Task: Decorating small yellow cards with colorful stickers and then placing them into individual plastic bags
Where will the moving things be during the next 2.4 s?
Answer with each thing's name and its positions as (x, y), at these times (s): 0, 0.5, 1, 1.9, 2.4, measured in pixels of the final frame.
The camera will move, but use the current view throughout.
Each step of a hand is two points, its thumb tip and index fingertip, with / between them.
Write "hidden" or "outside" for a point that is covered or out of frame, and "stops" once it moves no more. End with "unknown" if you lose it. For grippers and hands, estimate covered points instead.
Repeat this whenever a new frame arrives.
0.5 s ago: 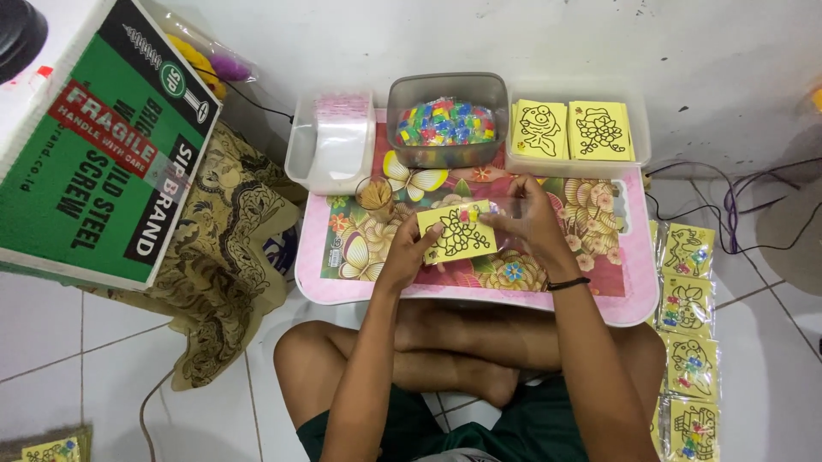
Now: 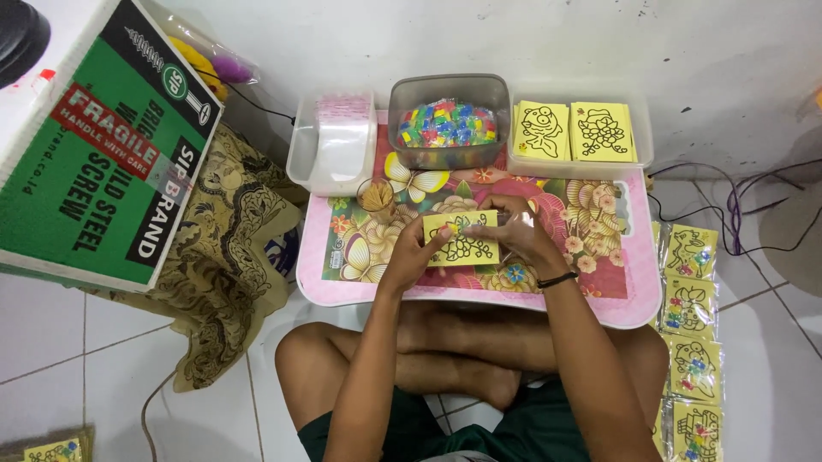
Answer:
right hand: (464, 232)/(474, 219) (480, 234)/(477, 226) (482, 232)/(476, 222) (466, 230)/(470, 218) (468, 230)/(474, 222)

